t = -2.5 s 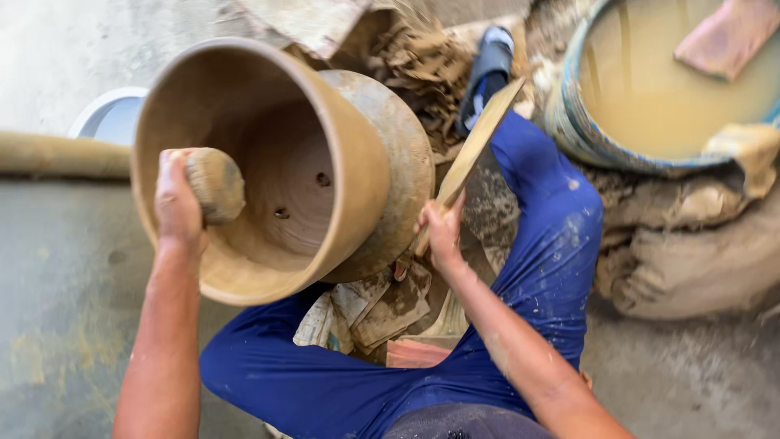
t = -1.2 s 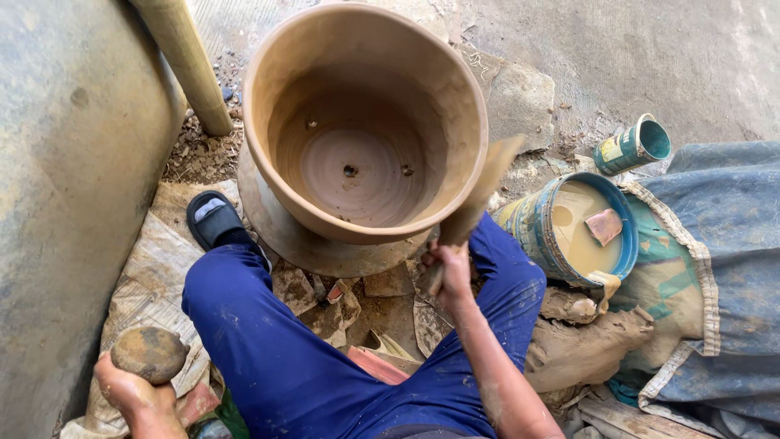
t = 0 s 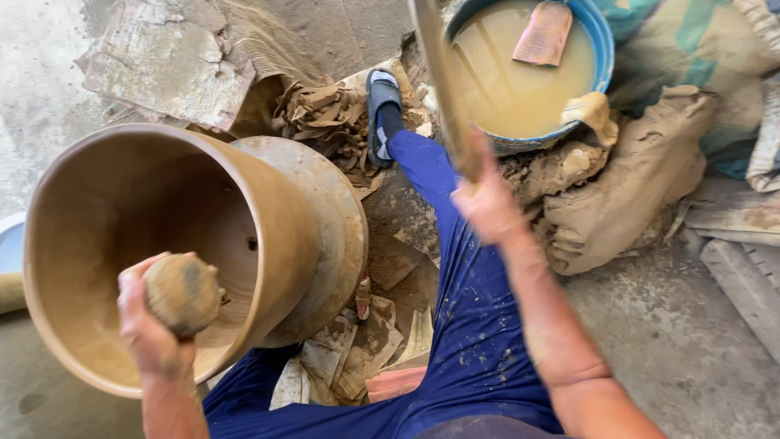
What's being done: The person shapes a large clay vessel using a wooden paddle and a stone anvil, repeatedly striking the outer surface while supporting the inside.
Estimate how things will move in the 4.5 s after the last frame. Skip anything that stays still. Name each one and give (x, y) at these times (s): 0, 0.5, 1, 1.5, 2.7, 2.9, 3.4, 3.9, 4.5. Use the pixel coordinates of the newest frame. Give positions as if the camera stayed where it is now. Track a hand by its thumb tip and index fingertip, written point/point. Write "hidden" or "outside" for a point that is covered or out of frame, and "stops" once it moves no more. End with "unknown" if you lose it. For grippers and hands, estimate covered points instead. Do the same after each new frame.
large clay pot: (171, 256) (171, 256) (171, 256) (171, 256) (171, 256) (171, 256) (180, 249) (187, 249) (187, 246)
wooden paddle: (444, 85) (534, 123) (543, 161) (545, 168) (374, 254) (375, 153) (355, 179) (288, 219) (289, 218)
round stone anvil: (182, 294) (259, 355) (389, 316) (399, 301) (275, 291) (223, 287) (217, 252) (229, 239) (237, 240)
left hand: (134, 277)/(163, 260) (206, 348)/(244, 309) (365, 297)/(372, 286) (371, 288)/(386, 276) (283, 244)/(319, 216) (147, 273)/(205, 233) (182, 228)/(209, 224) (194, 210)/(222, 206) (204, 213)/(228, 207)
right hand: (466, 199)/(482, 134) (565, 169)/(562, 122) (552, 221)/(564, 162) (558, 231)/(568, 172) (443, 298)/(425, 247) (397, 262)/(416, 187) (330, 252)/(336, 220) (330, 281)/(313, 218) (330, 278)/(316, 222)

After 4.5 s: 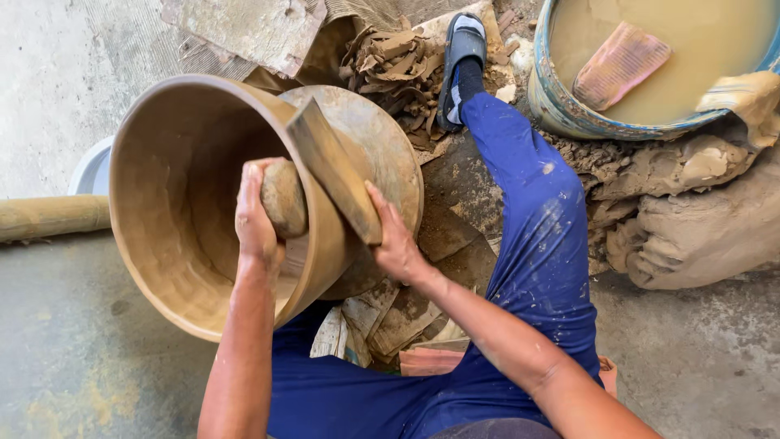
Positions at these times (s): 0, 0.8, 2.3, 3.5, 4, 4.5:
large clay pot: (232, 205) (234, 204) (229, 197) (234, 200) (224, 186) (221, 186)
wooden paddle: (338, 174) (345, 188) (363, 182) (381, 161) (362, 148) (329, 170)
round stone anvil: (283, 199) (282, 199) (285, 198) (283, 201) (281, 178) (280, 185)
left hand: (247, 169)/(273, 162) (246, 162)/(274, 156) (251, 161)/(275, 151) (252, 164)/(276, 155) (252, 157)/(280, 156) (251, 153)/(278, 151)
right hand: (379, 242)/(367, 182) (366, 243)/(381, 181) (374, 235)/(381, 171) (380, 227)/(392, 169) (373, 230)/(378, 174) (366, 235)/(370, 171)

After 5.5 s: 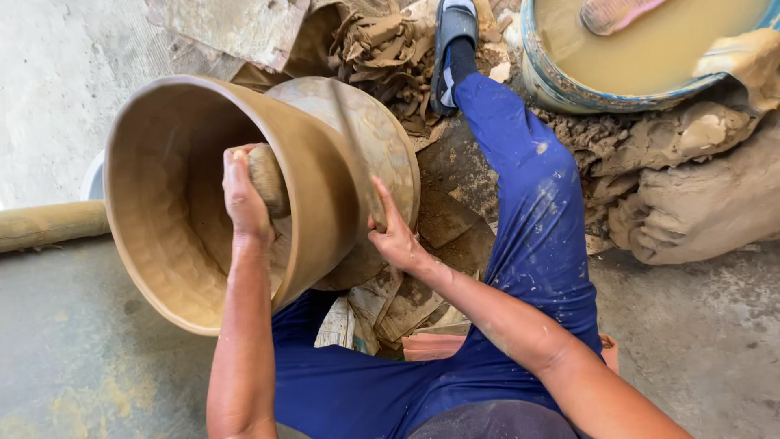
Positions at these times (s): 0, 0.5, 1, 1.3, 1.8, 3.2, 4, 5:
large clay pot: (228, 204) (230, 202) (229, 208) (229, 207) (232, 208) (149, 378) stops
wooden paddle: (360, 165) (330, 172) (355, 177) (356, 180) (378, 152) (438, 151) (451, 128) (476, 135)
round stone anvil: (266, 180) (280, 191) (279, 203) (284, 204) (285, 187) (361, 328) hidden hidden
left hand: (242, 164)/(265, 161) (250, 162)/(274, 162) (252, 161)/(277, 159) (260, 166)/(283, 166) (269, 161)/(288, 164) (340, 323)/(350, 319) (250, 360)/(244, 345) outside
right hand: (375, 240)/(374, 180) (371, 238)/(366, 179) (381, 239)/(383, 176) (384, 233)/(383, 172) (384, 230)/(387, 174) (446, 207)/(441, 176) (459, 195)/(461, 165) (474, 202)/(477, 170)

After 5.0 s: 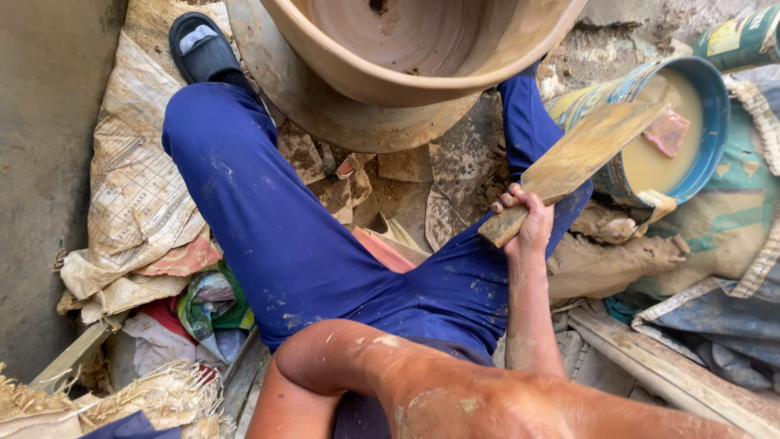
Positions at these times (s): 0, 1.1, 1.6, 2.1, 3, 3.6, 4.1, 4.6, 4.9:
wooden paddle: (575, 161) (581, 153) (578, 154) (575, 162) (597, 161) (697, 164) (671, 153) (666, 165) (666, 165)
left hand: outside outside outside outside outside/(676, 349) (294, 117)/(279, 75) (205, 39)/(189, 21) unknown
right hand: (520, 195)/(533, 179) (512, 192)/(523, 176) (511, 193)/(522, 178) (514, 201)/(525, 185) (512, 200)/(523, 185) (610, 208)/(652, 190) (593, 199)/(636, 183) (554, 186)/(555, 185) (574, 188)/(589, 180)

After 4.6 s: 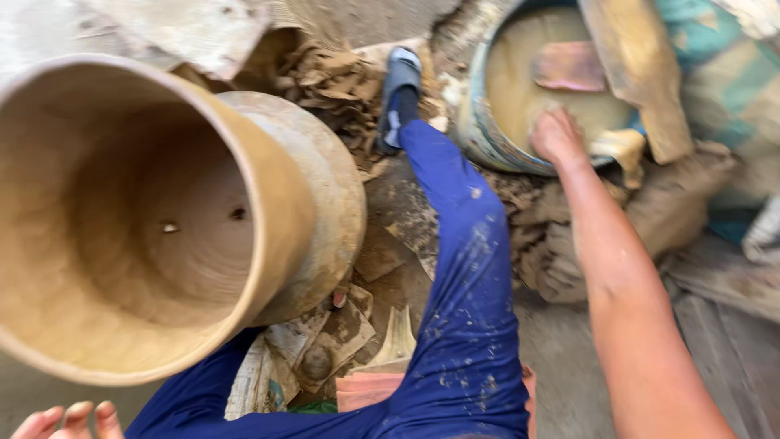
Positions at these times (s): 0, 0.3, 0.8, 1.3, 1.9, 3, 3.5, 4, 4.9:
large clay pot: (140, 219) (140, 219) (105, 223) (120, 263) (113, 272) (114, 219) (145, 227) stops
pink ribbed scraper: (568, 67) (568, 67) (568, 67) (568, 67) (568, 67) (568, 67) (568, 67) (520, 91) (570, 190)
right hand: (528, 126)/(532, 120) (530, 133)/(542, 109) (409, 230)/(405, 155) (84, 386)/(40, 348) (248, 211)/(220, 172) (354, 94)/(350, 48) (509, 116)/(541, 69) (523, 110)/(531, 91) (544, 197)/(548, 149)

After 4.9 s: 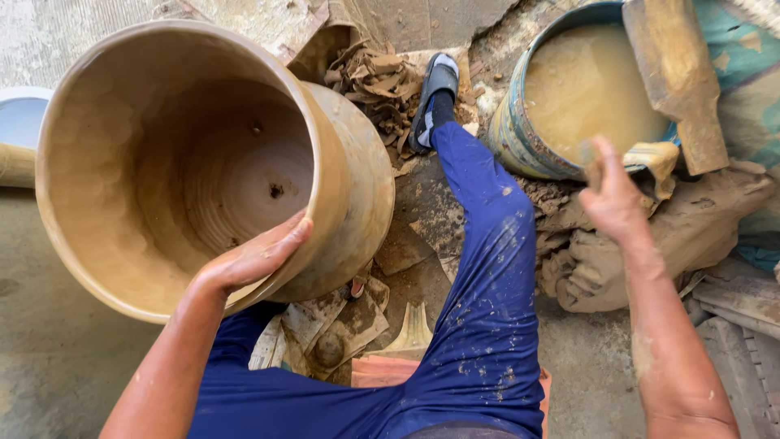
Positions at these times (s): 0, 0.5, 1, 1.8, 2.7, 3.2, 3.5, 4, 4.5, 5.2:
large clay pot: (193, 171) (195, 194) (216, 193) (210, 203) (209, 186) (213, 191) (219, 176) (202, 195) (215, 194) (213, 197)
pink ribbed scraper: (592, 165) (356, 213) (365, 170) (360, 222) (340, 212) (363, 220) (296, 211) (348, 229) (362, 224) (370, 226)
left hand: (302, 222)/(314, 198) (292, 245)/(304, 244) (270, 187)/(317, 195) (278, 204)/(311, 222) (267, 175)/(312, 192) (274, 206)/(302, 221) (261, 168)/(314, 180) (267, 192)/(307, 206) (277, 207)/(307, 219) (279, 214)/(311, 226)
right hand: (576, 192)/(582, 141) (356, 217)/(370, 198) (356, 194)/(360, 175) (360, 216)/(372, 194) (326, 221)/(353, 193) (349, 229)/(361, 212) (316, 227)/(328, 191) (334, 233)/(349, 213) (354, 219)/(368, 195) (361, 218)/(373, 203)

